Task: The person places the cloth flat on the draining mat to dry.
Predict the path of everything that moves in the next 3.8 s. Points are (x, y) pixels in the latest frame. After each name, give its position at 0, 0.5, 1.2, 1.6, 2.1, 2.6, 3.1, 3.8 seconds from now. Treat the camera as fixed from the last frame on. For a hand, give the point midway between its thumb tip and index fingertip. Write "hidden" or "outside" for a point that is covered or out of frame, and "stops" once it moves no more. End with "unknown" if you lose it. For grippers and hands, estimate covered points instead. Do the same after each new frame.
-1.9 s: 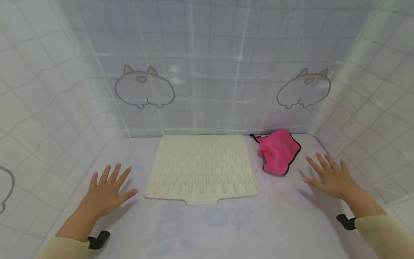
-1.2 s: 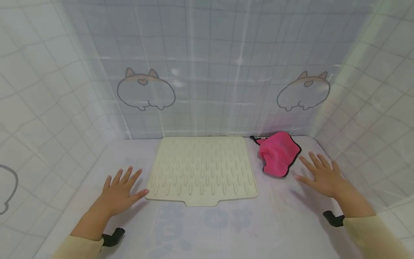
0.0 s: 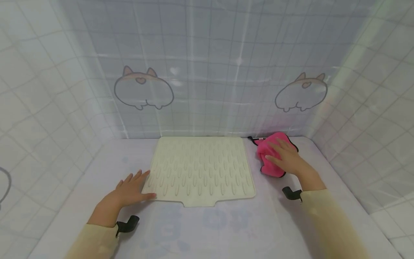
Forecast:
pink cloth with black trim: (276, 153) (276, 153) (276, 153) (276, 153) (275, 154) (270, 155) (269, 155) (259, 151)
right hand: (263, 150) (257, 146) (256, 147) (260, 148) (262, 147) (264, 143) (266, 138) (262, 129)

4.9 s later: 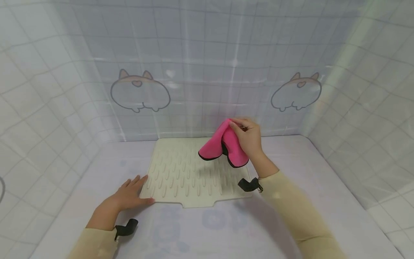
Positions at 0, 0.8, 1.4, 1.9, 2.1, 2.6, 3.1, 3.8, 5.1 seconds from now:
pink cloth with black trim: (224, 144) (202, 150) (195, 164) stops
left hand: (143, 190) (143, 191) (143, 191) (143, 190) (143, 191) (143, 189) (154, 184) (169, 178) (164, 174)
right hand: (225, 121) (198, 129) (189, 152) (190, 159) (192, 156) (205, 149) (213, 152) (212, 159) (217, 143)

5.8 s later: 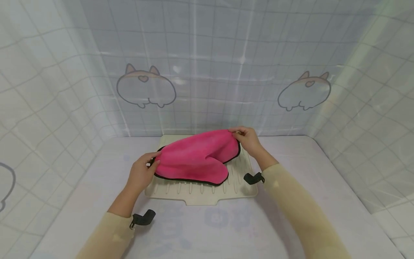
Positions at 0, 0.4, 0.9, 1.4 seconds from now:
right hand: (225, 132) (219, 132) (219, 141) (215, 156)

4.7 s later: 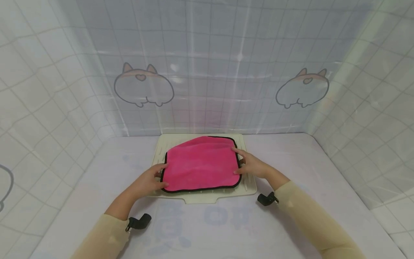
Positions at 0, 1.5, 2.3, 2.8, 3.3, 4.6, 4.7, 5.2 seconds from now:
left hand: (162, 175) (161, 180) (163, 182) (162, 173) (163, 156) (163, 157) (163, 154) (163, 146)
right hand: (226, 161) (227, 169) (225, 175) (226, 169) (226, 151) (225, 151) (225, 147) (225, 141)

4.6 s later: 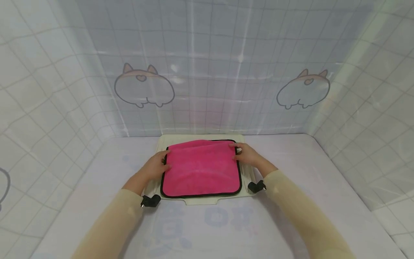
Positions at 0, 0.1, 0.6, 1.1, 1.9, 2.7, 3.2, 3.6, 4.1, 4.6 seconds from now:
left hand: (164, 158) (164, 155) (163, 147) (168, 146) (168, 149) (169, 138) (170, 142) (172, 145) (182, 145) (183, 148)
right hand: (226, 151) (226, 148) (226, 142) (225, 143) (224, 143) (224, 139) (225, 141) (226, 142) (217, 140) (214, 145)

